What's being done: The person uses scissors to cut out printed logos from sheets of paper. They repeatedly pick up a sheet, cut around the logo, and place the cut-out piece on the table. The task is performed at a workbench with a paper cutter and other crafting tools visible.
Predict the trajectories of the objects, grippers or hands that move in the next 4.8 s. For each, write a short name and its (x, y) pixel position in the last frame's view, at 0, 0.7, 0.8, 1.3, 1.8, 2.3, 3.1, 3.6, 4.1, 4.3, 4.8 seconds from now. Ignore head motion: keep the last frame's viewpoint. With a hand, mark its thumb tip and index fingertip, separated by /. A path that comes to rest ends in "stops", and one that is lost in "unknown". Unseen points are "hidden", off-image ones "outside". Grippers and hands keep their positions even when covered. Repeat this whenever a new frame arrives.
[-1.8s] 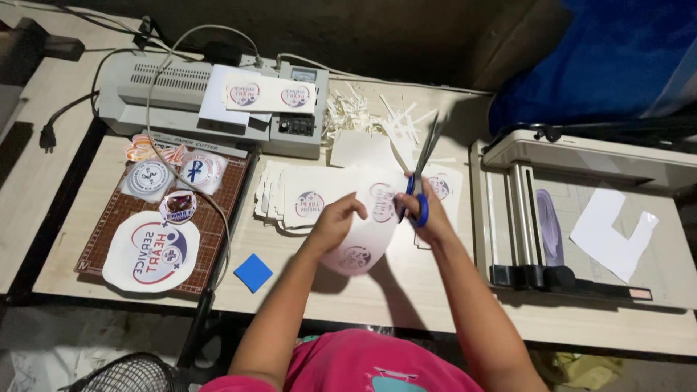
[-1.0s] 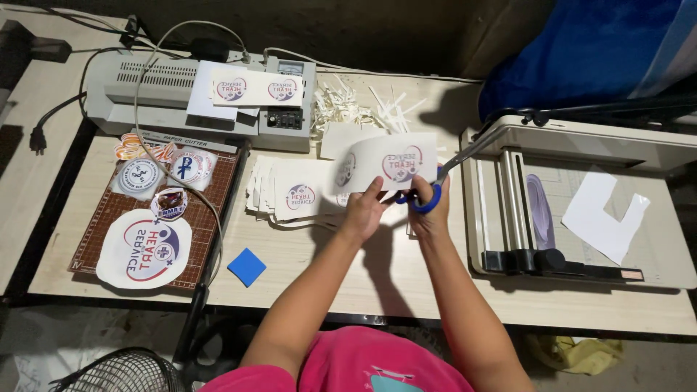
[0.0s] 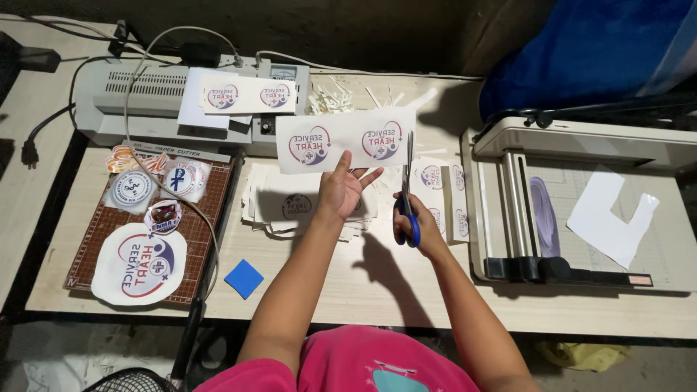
blue-handled scissors: (406, 194) (401, 185) (396, 188) (410, 175) (411, 165) (380, 244) (390, 230) (399, 226) (408, 223) (414, 209) (404, 203)
paper strip with two logos: (345, 142) (345, 151) (343, 154) (351, 185) (353, 155) (354, 132) (365, 152) (376, 164) (388, 174) (389, 184) (379, 192)
left hand: (345, 153)/(357, 151) (344, 159)/(354, 161) (343, 162)/(353, 162) (345, 195)/(349, 188) (341, 175)/(335, 168) (338, 161)/(336, 170) (351, 176)/(353, 177) (360, 186)/(364, 191) (369, 195)/(372, 192) (369, 201)/(372, 196) (362, 205)/(362, 198)
right hand: (394, 218)/(393, 196) (390, 201)/(387, 186) (386, 202)/(383, 189) (411, 190)/(394, 177) (390, 179)/(402, 161) (381, 274)/(367, 242) (378, 252)/(378, 233) (383, 237)/(385, 227) (396, 222)/(391, 205) (409, 211)/(398, 196) (397, 197)/(388, 197)

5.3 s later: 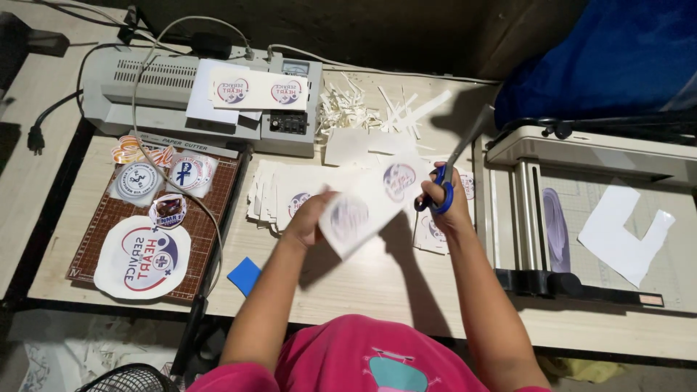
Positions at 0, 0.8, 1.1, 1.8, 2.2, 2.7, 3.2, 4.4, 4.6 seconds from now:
blue-handled scissors: (446, 171) (411, 227) (410, 223) (409, 220) (426, 195) (410, 202) (397, 226) (415, 215) (416, 222)
paper strip with two logos: (374, 201) (346, 166) (348, 173) (352, 178) (385, 210) (371, 141) (375, 126) (396, 151) (396, 150)
left hand: (335, 190)/(354, 195) (365, 172)/(369, 184) (368, 178)/(371, 193) (368, 188)/(362, 217) (372, 228)/(365, 232) (355, 155)/(355, 158) (358, 142)/(354, 153) (377, 164)/(379, 166) (379, 165)/(381, 164)
right hand: (424, 185)/(434, 165) (410, 258)/(397, 222) (401, 248)/(395, 224) (397, 234)/(396, 220) (404, 218)/(412, 192) (396, 221)/(398, 195) (393, 255)/(382, 225) (395, 226)/(397, 209) (395, 224)/(398, 212)

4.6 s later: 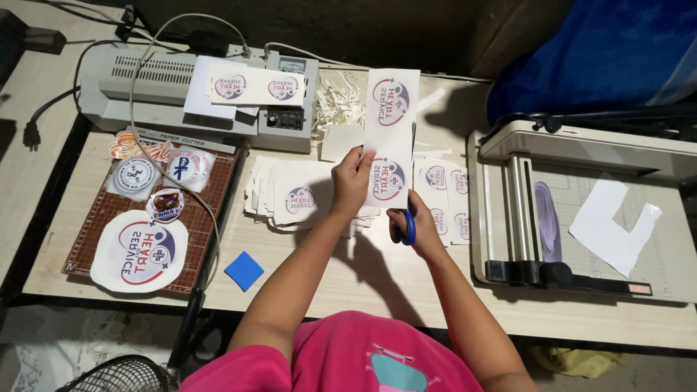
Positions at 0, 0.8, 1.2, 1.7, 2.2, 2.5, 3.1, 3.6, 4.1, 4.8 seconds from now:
blue-handled scissors: (409, 209) (425, 203) (410, 205) (454, 196) (470, 184) (447, 179) (452, 196) (456, 188) stops
paper strip with two logos: (389, 138) (406, 170) (388, 172) (410, 198) (432, 192) (430, 192) (434, 189) stops
left hand: (373, 154)/(375, 153) (387, 179)/(391, 179) (372, 184)/(375, 183) (396, 204)/(393, 209) (420, 205)/(413, 203) (416, 209)/(414, 202) (422, 204)/(424, 189) (428, 206)/(433, 187) (421, 205)/(422, 197) (421, 182)/(415, 166)
right hand: (389, 211)/(391, 201) (405, 191)/(409, 171) (401, 202)/(403, 187) (450, 199)/(472, 186) (464, 201)/(474, 187) (448, 195)/(457, 176) (439, 206)/(466, 195) (445, 196)/(468, 186) stops

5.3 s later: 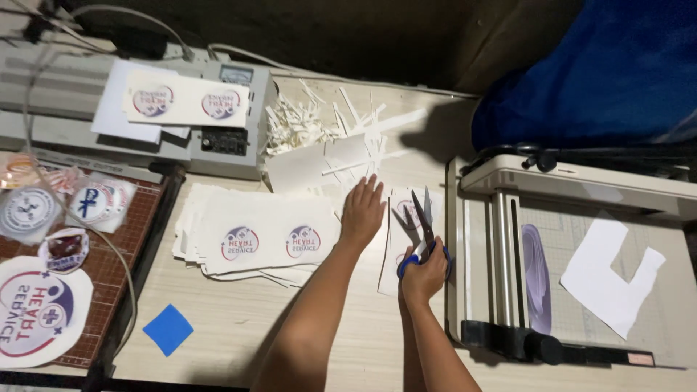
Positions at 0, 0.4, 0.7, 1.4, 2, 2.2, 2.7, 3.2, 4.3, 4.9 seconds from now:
blue-handled scissors: (423, 240) (424, 238) (424, 238) (422, 232) (367, 203) (383, 179) (391, 207) (356, 242) (360, 244) (379, 214)
paper strip with two logos: (317, 167) (324, 162) (318, 148) (307, 233) (297, 186) (293, 181) (277, 173) (276, 177) (290, 199) (330, 216)
left hand: (384, 200)/(379, 181) (297, 164)/(297, 144) (286, 149)/(291, 144) (264, 232)/(266, 219) (271, 209)/(273, 191) (246, 202)/(256, 194) (281, 184)/(291, 184) (286, 191)/(297, 188) (297, 209)/(307, 204) (314, 218)/(308, 209)
right hand: (411, 245)/(439, 235) (412, 245)/(439, 235) (411, 246)/(439, 236) (408, 241)/(436, 230) (352, 207)/(348, 205) (357, 188)/(379, 167) (369, 219)/(390, 194) (341, 290)/(345, 227) (355, 258)/(349, 237) (354, 219)/(379, 189)

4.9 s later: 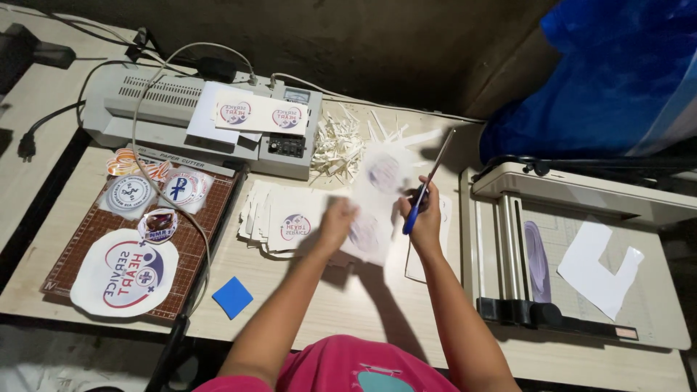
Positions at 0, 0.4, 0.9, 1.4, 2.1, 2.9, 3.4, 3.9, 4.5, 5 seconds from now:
blue-handled scissors: (420, 196) (381, 266) (384, 258) (400, 241) (415, 232) (413, 226) (451, 196) (408, 238) (404, 231) (403, 233)
paper strip with two logos: (376, 203) (353, 159) (367, 157) (385, 167) (394, 184) (388, 210) (374, 192) (342, 176) (347, 179) (347, 182)
left hand: (357, 210)/(352, 203) (334, 173)/(333, 178) (345, 176)/(343, 186) (363, 183)/(363, 187) (373, 196)/(377, 196) (367, 214)/(368, 211) (361, 229)/(363, 234) (356, 181)/(359, 192) (360, 184)/(361, 200) (358, 186)/(359, 210)
right hand: (400, 199)/(420, 177) (381, 295)/(368, 256) (372, 274)/(372, 258) (385, 255)/(385, 247) (404, 234)/(399, 214) (409, 220)/(401, 217) (419, 205)/(436, 189) (407, 269)/(398, 224) (394, 253)/(391, 230) (399, 260)/(388, 224)

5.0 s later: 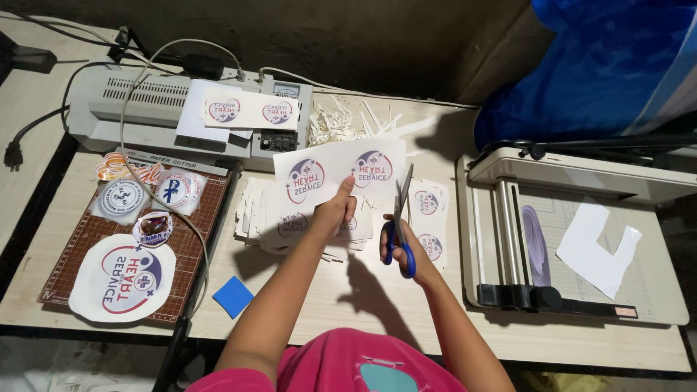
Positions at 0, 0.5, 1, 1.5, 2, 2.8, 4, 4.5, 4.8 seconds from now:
blue-handled scissors: (399, 223) (399, 223) (403, 220) (406, 208) (393, 215) (382, 243) (404, 228) (410, 233) (407, 238)
paper strip with two logos: (340, 174) (343, 177) (346, 185) (353, 206) (348, 156) (356, 151) (383, 186) (387, 196) (386, 200)
left hand: (350, 178)/(353, 202) (351, 179)/(369, 193) (356, 188)/(371, 206) (345, 224)/(335, 229) (340, 163)/(332, 169) (347, 163)/(344, 168) (373, 194)/(376, 197) (377, 204)/(382, 204) (376, 209)/(380, 208)
right hand: (395, 252)/(383, 215) (392, 249)/(386, 219) (393, 244)/(388, 216) (389, 228)/(394, 203) (381, 233)/(384, 212) (374, 262)/(371, 241) (388, 237)/(387, 223) (393, 223)/(394, 205) (385, 223)/(391, 202)

